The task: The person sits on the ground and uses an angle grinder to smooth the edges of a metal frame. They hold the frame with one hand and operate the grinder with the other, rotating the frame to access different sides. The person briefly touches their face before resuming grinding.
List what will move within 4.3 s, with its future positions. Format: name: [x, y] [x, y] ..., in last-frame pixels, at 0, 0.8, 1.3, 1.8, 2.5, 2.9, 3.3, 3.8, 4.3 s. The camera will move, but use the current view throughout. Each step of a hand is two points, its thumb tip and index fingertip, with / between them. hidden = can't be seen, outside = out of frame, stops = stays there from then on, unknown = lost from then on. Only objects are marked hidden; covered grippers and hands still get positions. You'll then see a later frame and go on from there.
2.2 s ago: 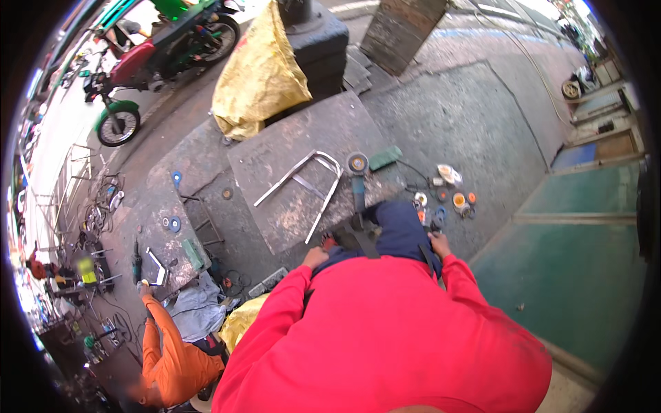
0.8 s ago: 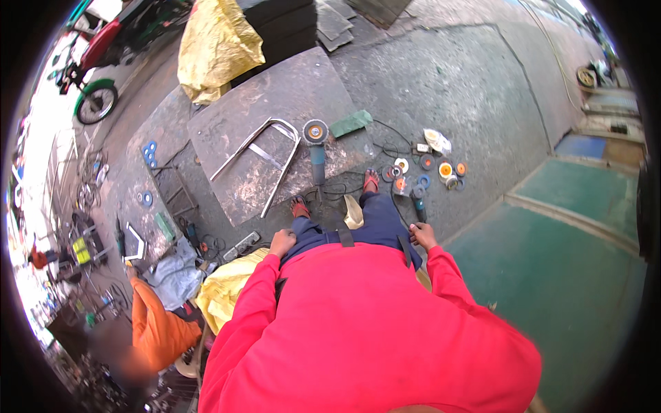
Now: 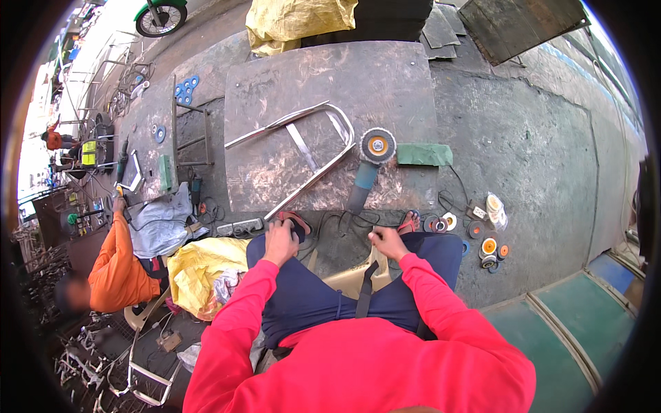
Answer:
chrome tubular metal frame: [301, 148] [299, 149] [308, 184] [309, 198] [308, 204] [318, 217] [299, 202] [290, 187] [275, 135]
left hand: [293, 233]/[289, 226] [302, 183]/[286, 188] [268, 185]/[258, 195] [265, 246]/[266, 253] [269, 275]/[279, 281] [277, 288]/[289, 288] [265, 260]/[276, 249] [258, 214]/[265, 216] [250, 167]/[249, 163]
right hand: [369, 235]/[373, 238] [354, 250]/[361, 250] [360, 229]/[365, 229] [323, 221]/[313, 231] [357, 205]/[359, 215] [362, 213]/[365, 222] [355, 216]/[360, 224] [337, 203]/[344, 213] [313, 151]/[320, 163]

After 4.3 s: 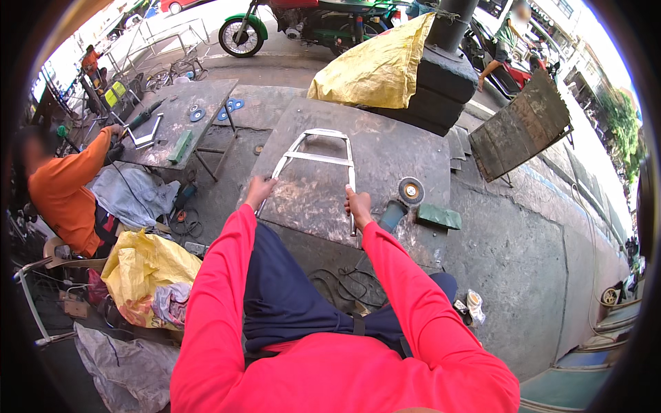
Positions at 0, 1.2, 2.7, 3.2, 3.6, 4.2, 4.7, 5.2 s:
chrome tubular metal frame: [318, 159] [301, 163] [310, 167] [321, 169] stops
teal angle grinder with orange disc: [396, 213] [396, 213] [396, 213] [396, 213] [396, 213] [385, 229] [426, 252] [436, 257]
left hand: [276, 180]/[273, 179] [320, 210]/[319, 214] [281, 176]/[267, 171] [314, 221]/[307, 212] [347, 224]/[335, 207] [367, 238]/[358, 238] [401, 271]/[394, 271] [400, 292]/[396, 288]
right hand: [346, 186]/[347, 201] [407, 246]/[400, 250] [391, 246]/[384, 253] [387, 248]/[381, 256] [382, 241]/[378, 245] [388, 223]/[368, 228] [424, 238]/[405, 233] [437, 253]/[422, 249]

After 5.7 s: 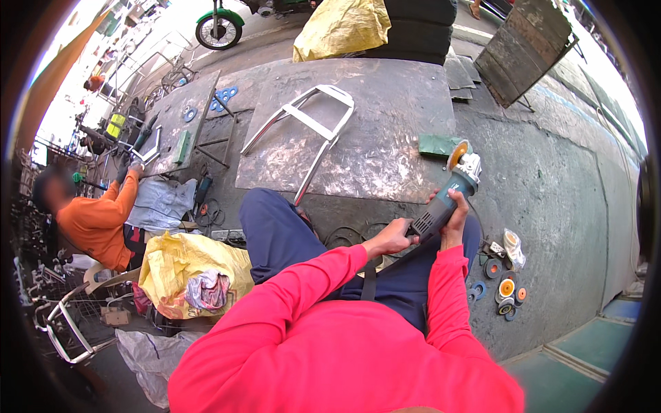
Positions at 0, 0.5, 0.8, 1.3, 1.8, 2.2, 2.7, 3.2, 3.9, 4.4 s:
chrome tubular metal frame: [308, 122] [308, 122] [308, 122] [308, 122] [308, 122] [308, 122] [308, 122] [305, 121] [316, 89] [296, 152]
teal angle grinder with orange disc: [450, 194] [442, 194] [441, 196] [450, 175] [454, 170] [453, 171] [442, 199] [434, 198] stops
left hand: [416, 240]/[416, 229] [418, 244]/[417, 233] [421, 250]/[420, 228] [451, 230]/[438, 207] [469, 217]/[454, 206] [466, 221]/[452, 208] [321, 170]/[307, 170] [286, 152]/[272, 164] [254, 130]/[267, 155] [257, 176]/[265, 189]
right hand: [452, 191]/[437, 190] [443, 191]/[436, 191] [440, 191]/[437, 191] [438, 177]/[445, 182] [444, 173]/[458, 177] [443, 175]/[457, 180] [432, 199]/[436, 198] stops

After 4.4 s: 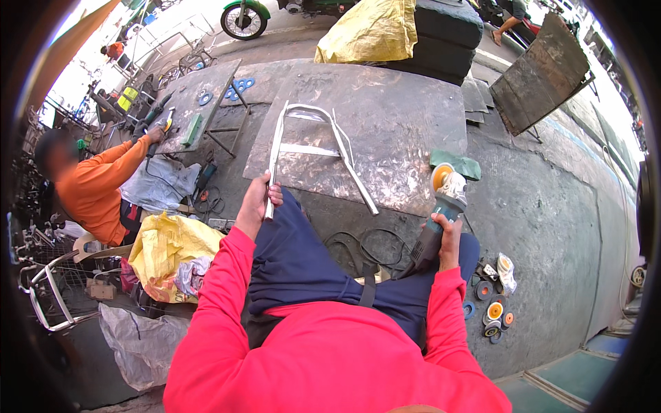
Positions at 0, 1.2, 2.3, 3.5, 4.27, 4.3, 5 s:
chrome tubular metal frame: [310, 151] [331, 170] [346, 177] [354, 186] stops
teal angle grinder with orange disc: [442, 212] [434, 215] [423, 213] [342, 175] [339, 172] stops
left hand: [268, 169]/[275, 183] [302, 209]/[294, 196] [320, 218]/[309, 202] [322, 233]/[310, 215] stops
right hand: [435, 216]/[437, 214] [429, 217]/[427, 217] [415, 220]/[416, 218] [331, 186]/[349, 187] [328, 183]/[346, 184] [328, 183]/[345, 183] [327, 177]/[343, 178]

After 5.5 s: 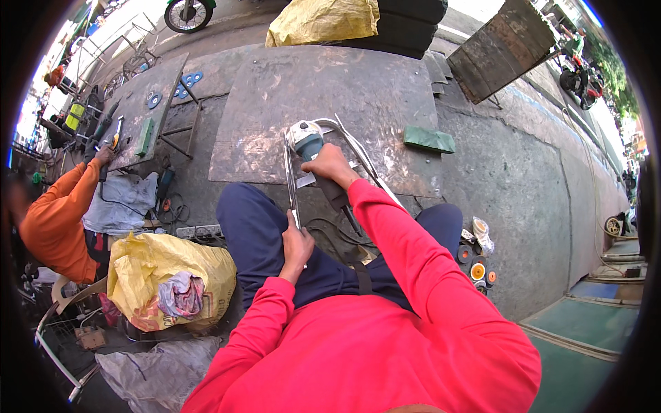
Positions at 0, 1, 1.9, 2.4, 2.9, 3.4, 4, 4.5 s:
right hand: [304, 168]/[321, 164] [311, 177]/[329, 175] [302, 170]/[319, 169] [302, 167]/[318, 164] [298, 163]/[313, 160] [306, 169]/[325, 166] [305, 176]/[322, 175] [303, 175]/[321, 173]

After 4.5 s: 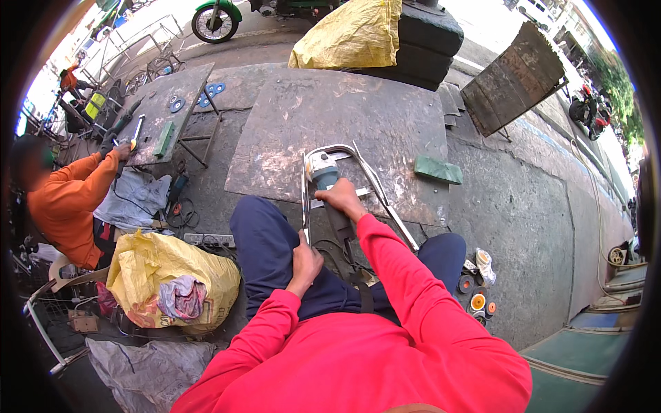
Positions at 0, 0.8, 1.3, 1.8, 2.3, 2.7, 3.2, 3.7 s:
chrome tubular metal frame: [340, 197] [339, 197] [339, 196] [339, 197] [338, 198] [335, 200] [341, 197] [342, 178]
teal angle grinder with orange disc: [327, 182] [325, 174] [322, 171] [325, 176] [326, 176] [340, 181] [410, 193] [460, 205]
left hand: [310, 249]/[299, 229] [311, 249]/[300, 229] [311, 248]/[302, 229] [312, 248]/[300, 230] [314, 247]/[302, 230] [311, 246]/[301, 227] [314, 244]/[301, 226] [309, 214]/[299, 205]
right hand: [316, 195]/[334, 196] [315, 186]/[330, 185] [312, 183]/[327, 180] [316, 189]/[332, 188] [317, 189]/[332, 187] [330, 194]/[344, 194] [408, 197]/[401, 195] [468, 203]/[456, 191]

